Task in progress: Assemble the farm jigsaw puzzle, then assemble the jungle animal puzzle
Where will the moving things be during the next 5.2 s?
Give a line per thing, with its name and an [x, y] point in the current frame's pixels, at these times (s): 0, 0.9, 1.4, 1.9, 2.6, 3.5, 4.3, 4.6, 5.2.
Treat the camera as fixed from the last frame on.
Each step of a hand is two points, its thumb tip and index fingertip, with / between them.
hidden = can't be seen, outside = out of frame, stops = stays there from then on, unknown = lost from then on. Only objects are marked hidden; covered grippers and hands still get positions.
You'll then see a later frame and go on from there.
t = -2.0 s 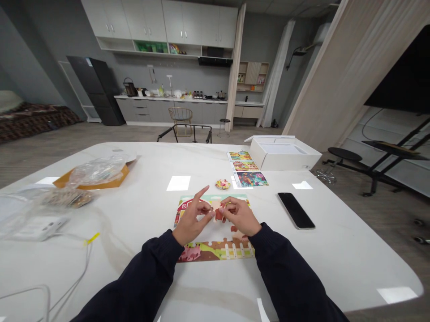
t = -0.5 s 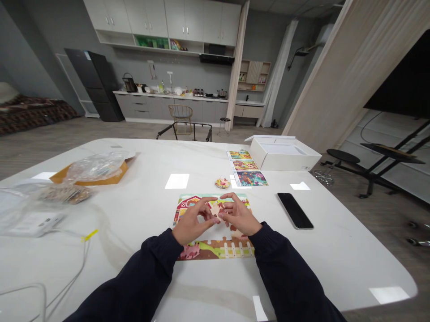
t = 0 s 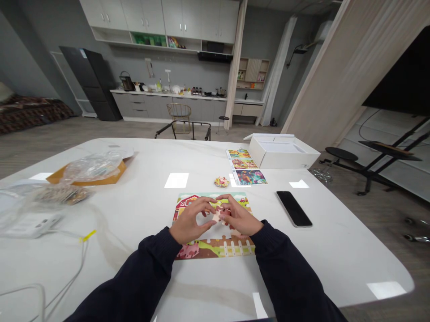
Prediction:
cream and brown cow-spot puzzle piece: [218, 216] [229, 218] [232, 217] stops
cow face puzzle piece: hidden hidden hidden hidden hidden [221, 179] [218, 220] [220, 218] [221, 215]
left hand: [216, 221]/[216, 215] [233, 224]/[240, 219] [234, 223]/[238, 222] [233, 222]/[235, 224] [222, 214]/[226, 206] [222, 185]/[224, 175] [219, 223]/[224, 216] [224, 225]/[226, 223] [221, 227]/[225, 224]
right hand: [218, 216]/[217, 201] [238, 202]/[238, 203] stops

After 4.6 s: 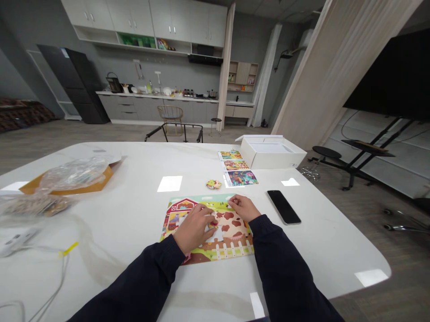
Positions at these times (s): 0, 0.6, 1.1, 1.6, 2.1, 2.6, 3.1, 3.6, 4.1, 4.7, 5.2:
green grass puzzle piece: [213, 183] [213, 183] [215, 183] [213, 183] [187, 197] [198, 213] [211, 231] [212, 233] [212, 227] [212, 233] [212, 232]
left hand: [216, 227]/[218, 225] [213, 229]/[217, 226] [213, 191]/[215, 183] [212, 187]/[214, 180] [186, 203]/[180, 193] [197, 221]/[198, 211] [216, 240]/[218, 240] [214, 241]/[217, 231] [214, 233]/[211, 224] [214, 235]/[217, 229] [212, 188]/[213, 182]

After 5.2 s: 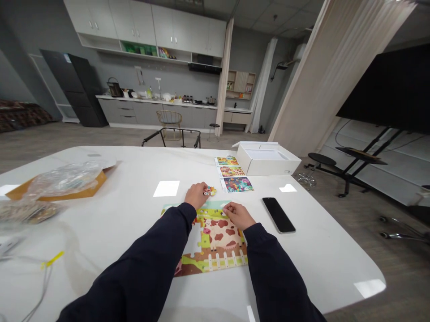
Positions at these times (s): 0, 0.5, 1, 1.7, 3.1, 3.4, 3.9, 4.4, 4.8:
teal overalls puzzle piece: [208, 191] [194, 194] [183, 199] [195, 218] [191, 234] [191, 239] stops
left hand: [207, 194]/[208, 188] [195, 198]/[194, 187] [177, 207]/[172, 194] [188, 231]/[188, 222] [185, 245]/[189, 242] [186, 253]/[190, 249] [185, 252]/[190, 252] [184, 244]/[187, 242] [194, 198]/[193, 193]
right hand: [223, 209]/[224, 211] [223, 209]/[224, 212] [223, 209]/[224, 211] [196, 219]/[200, 218] [208, 217]/[208, 219] stops

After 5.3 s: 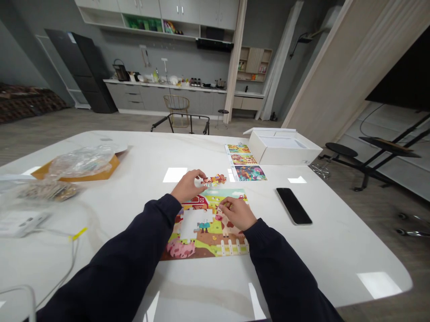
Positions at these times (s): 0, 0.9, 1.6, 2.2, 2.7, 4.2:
farmer face puzzle piece: [200, 182] [202, 213] stops
left hand: [206, 188]/[206, 181] [199, 219]/[200, 216] [200, 221]/[206, 218] [198, 216]/[201, 214] [198, 217]/[204, 210] [214, 181]/[213, 173]
right hand: [220, 205]/[220, 207] [219, 208]/[219, 208] [217, 215]/[212, 215] [224, 206]/[220, 207] [244, 197]/[241, 199] [246, 194]/[246, 197]

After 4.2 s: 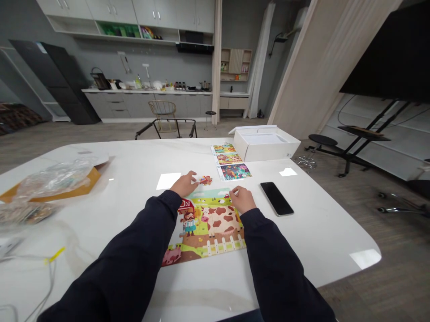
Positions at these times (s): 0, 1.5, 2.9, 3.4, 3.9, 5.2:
red barn door puzzle piece: [203, 181] [172, 189] [162, 205] [173, 218] [175, 217] [178, 217]
left hand: [199, 184]/[198, 176] [172, 196]/[167, 188] [158, 213]/[160, 201] [169, 226]/[175, 222] [169, 227]/[174, 226] [164, 229]/[176, 228]

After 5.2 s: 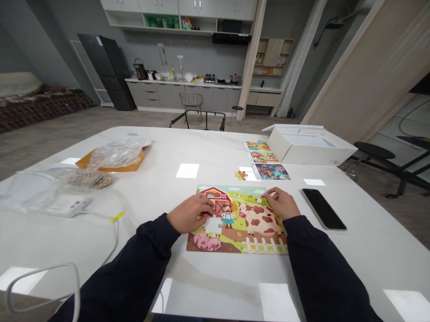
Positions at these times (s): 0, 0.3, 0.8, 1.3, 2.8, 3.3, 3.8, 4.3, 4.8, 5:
yellow-green and brown puzzle piece: [241, 175] [241, 175] [241, 175] [241, 175] [220, 197] [212, 221] stops
left hand: [205, 216]/[216, 217] [205, 207]/[212, 204] [196, 196]/[200, 190] [195, 195]/[200, 190] [198, 195]/[200, 186] [198, 197]/[201, 188] [200, 198]/[202, 190] [201, 198]/[202, 190] [196, 193]/[196, 185] [190, 189]/[190, 183]
right hand: [266, 194]/[267, 197] [265, 194]/[267, 197] [265, 194]/[267, 197] [265, 194]/[267, 197] [222, 202]/[220, 189] [215, 233]/[208, 218] [212, 237]/[208, 221] [213, 236]/[209, 228] [255, 189]/[251, 185] [275, 188]/[274, 190]

